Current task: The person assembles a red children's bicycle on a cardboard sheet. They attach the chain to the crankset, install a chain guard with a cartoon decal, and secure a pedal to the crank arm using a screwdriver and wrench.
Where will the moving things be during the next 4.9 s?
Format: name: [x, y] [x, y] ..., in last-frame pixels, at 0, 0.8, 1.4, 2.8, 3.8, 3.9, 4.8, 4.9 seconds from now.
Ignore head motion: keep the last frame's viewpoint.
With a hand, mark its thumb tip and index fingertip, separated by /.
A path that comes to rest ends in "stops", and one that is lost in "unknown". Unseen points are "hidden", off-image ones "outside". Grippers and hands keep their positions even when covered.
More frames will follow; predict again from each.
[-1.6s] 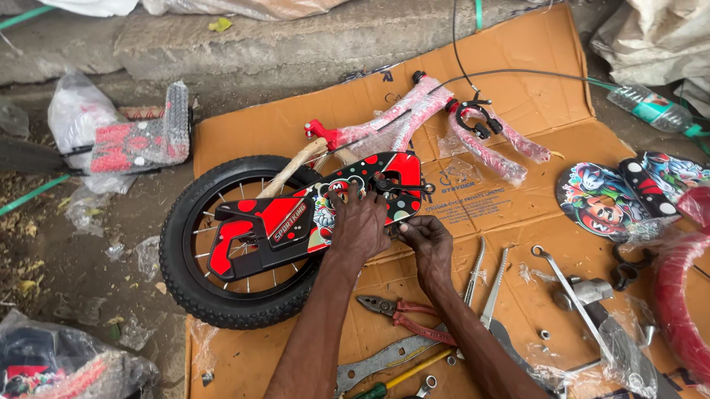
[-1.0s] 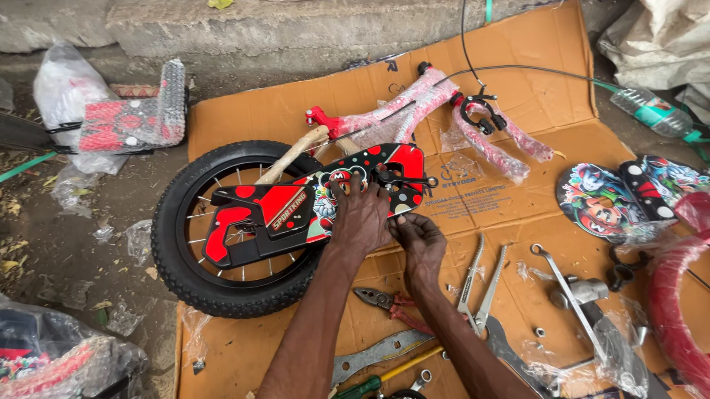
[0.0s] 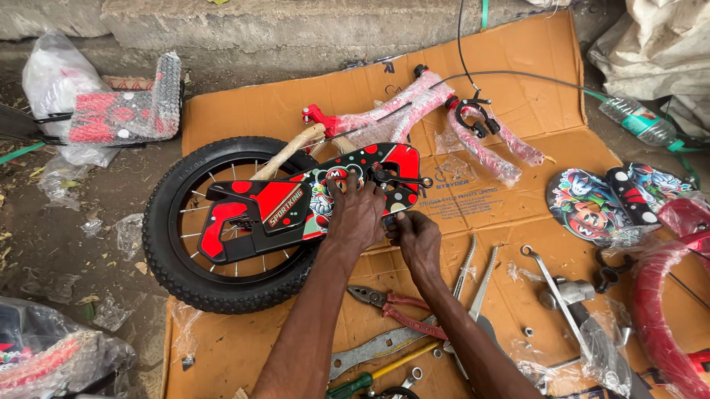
left hand: [375, 226]/[374, 193] [374, 223]/[373, 196] [375, 220]/[372, 195] [299, 187]/[282, 172] [221, 170]/[215, 171] [224, 171]/[215, 172] [260, 160]/[220, 182] [262, 160]/[221, 182]
right hand: [398, 214]/[393, 221] [398, 216]/[391, 222] [400, 216]/[393, 223] [448, 290]/[449, 288] [442, 292]/[442, 289] [442, 293]/[441, 288] [421, 106]/[442, 134] [399, 115]/[418, 138]

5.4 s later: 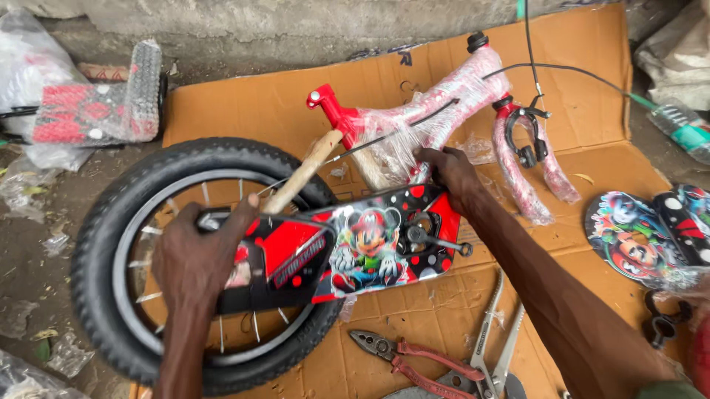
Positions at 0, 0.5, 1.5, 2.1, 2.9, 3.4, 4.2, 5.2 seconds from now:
red children's bicycle frame with rear wheel: [327, 186] [387, 174] [363, 177] [357, 175] [354, 166] [355, 173] [374, 171] [377, 162]
black and red cartoon chain guard: [331, 249] [367, 281] [325, 286] [326, 274] [327, 278] [327, 275] [323, 278] [314, 276]
silver groove-joint pliers: [491, 346] [491, 346] [491, 346] [491, 346] [491, 346] [517, 397] [516, 229] [478, 220]
left hand: [256, 201]/[212, 224] [290, 239]/[231, 249] [429, 271]/[420, 234] [425, 254]/[412, 227] [394, 254]/[404, 222] [386, 259]/[392, 222] [379, 244]/[387, 211] [405, 262]/[398, 207]
right hand: [417, 151]/[420, 157] [562, 134]/[532, 164] [540, 141]/[510, 156] [521, 235]/[526, 239] [576, 398]/[529, 341] [548, 395]/[497, 347] [562, 243]/[560, 194] [513, 207]/[529, 184]

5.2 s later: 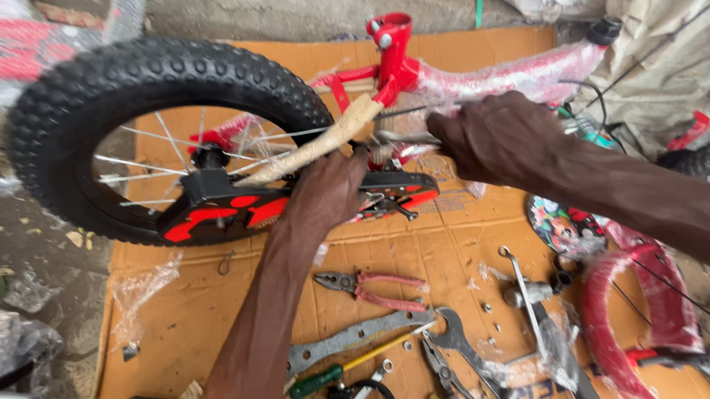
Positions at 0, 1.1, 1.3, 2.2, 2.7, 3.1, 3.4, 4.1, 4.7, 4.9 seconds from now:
silver groove-joint pliers: [416, 144] [432, 161] [440, 155] [437, 160] [439, 164] [460, 204] [420, 321] stops
left hand: [366, 197]/[362, 152] [366, 198]/[361, 153] [366, 208]/[359, 165] [358, 199]/[359, 177] [358, 201]/[358, 177] [356, 197]/[359, 175] [362, 202]/[361, 181] [357, 196]/[355, 173] [363, 196]/[355, 182] [362, 196]/[355, 180]
right hand: [440, 142]/[451, 128] [451, 165]/[468, 160] [471, 167]/[489, 157] [468, 179]/[478, 171] [460, 186]/[474, 174] [440, 235]/[466, 225] [435, 337]/[433, 322] [483, 309]/[482, 305] [431, 171]/[434, 168] [415, 160]/[416, 157]

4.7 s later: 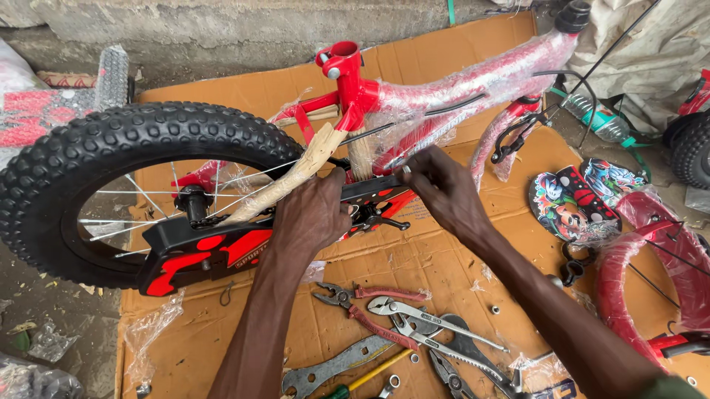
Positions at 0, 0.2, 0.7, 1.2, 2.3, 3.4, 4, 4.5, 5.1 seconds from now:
red children's bicycle frame with rear wheel: [318, 152] [318, 150] [319, 156] [319, 161] [327, 174] [325, 177] [327, 177] [321, 169] [323, 169]
black and red cartoon chain guard: [277, 231] [273, 233] [277, 244] [280, 237] [279, 248] [275, 248] stops
left hand: [342, 210]/[332, 197] [340, 210]/[331, 195] [373, 204]/[368, 180] [374, 207]/[374, 186] [384, 211]/[379, 196] [375, 208]/[373, 194] [376, 218]/[369, 199] [377, 213]/[371, 193] [375, 210]/[372, 193]
right hand: [407, 177]/[411, 172] [390, 167]/[391, 164] [387, 171]/[390, 169] [398, 179]/[399, 177] [400, 189]/[398, 180] [398, 186]/[388, 186] [403, 190]/[388, 185] [389, 189]/[385, 184] [400, 191]/[386, 186]

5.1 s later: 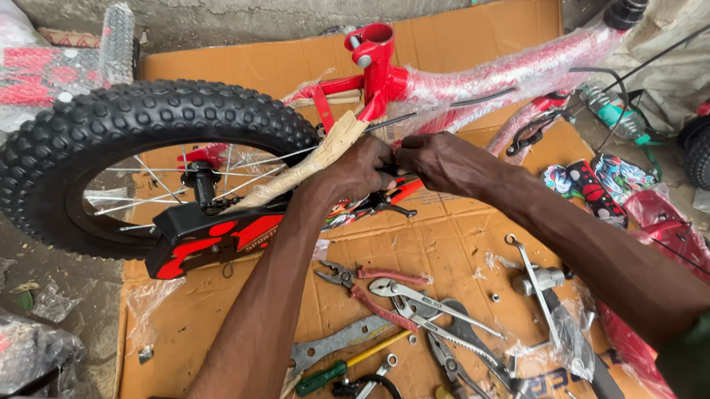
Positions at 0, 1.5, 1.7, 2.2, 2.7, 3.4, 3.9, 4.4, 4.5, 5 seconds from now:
right hand: [417, 169]/[402, 163] [407, 166]/[399, 156] [411, 165]/[399, 155] [411, 167]/[397, 157] [416, 173]/[400, 158] [404, 163]/[405, 157] [411, 170]/[395, 159] stops

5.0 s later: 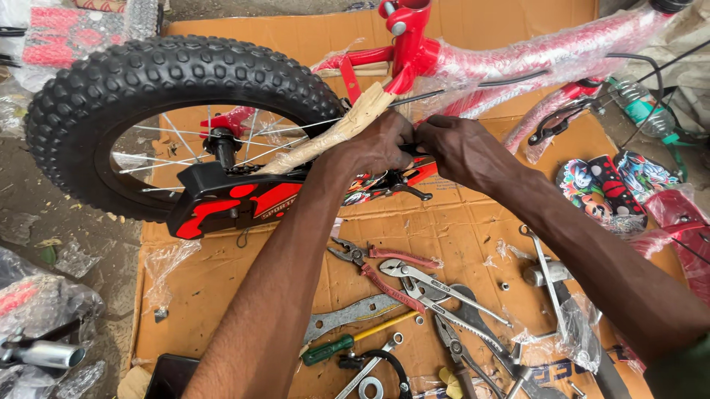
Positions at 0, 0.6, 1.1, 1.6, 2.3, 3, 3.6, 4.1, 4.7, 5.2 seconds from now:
green-handled screwdriver with yellow shaft: [357, 337] [357, 337] [357, 337] [357, 337] [357, 337] [357, 337] [357, 337] [428, 255] [575, 84] [558, 83]
left hand: [405, 165]/[402, 149] [407, 162]/[412, 141] [404, 165]/[402, 150] [406, 164]/[408, 143] [407, 163]/[408, 144] [404, 165]/[398, 145] [404, 167]/[405, 154] [410, 165]/[419, 144] stops
right hand: [432, 148]/[422, 140] [426, 144]/[430, 138] [426, 146]/[423, 138] [430, 146]/[424, 135] [433, 148]/[423, 137] [425, 149]/[421, 140] [365, 276]/[362, 268] [342, 322]/[329, 297] [643, 70]/[705, 16] [628, 60]/[680, 14]

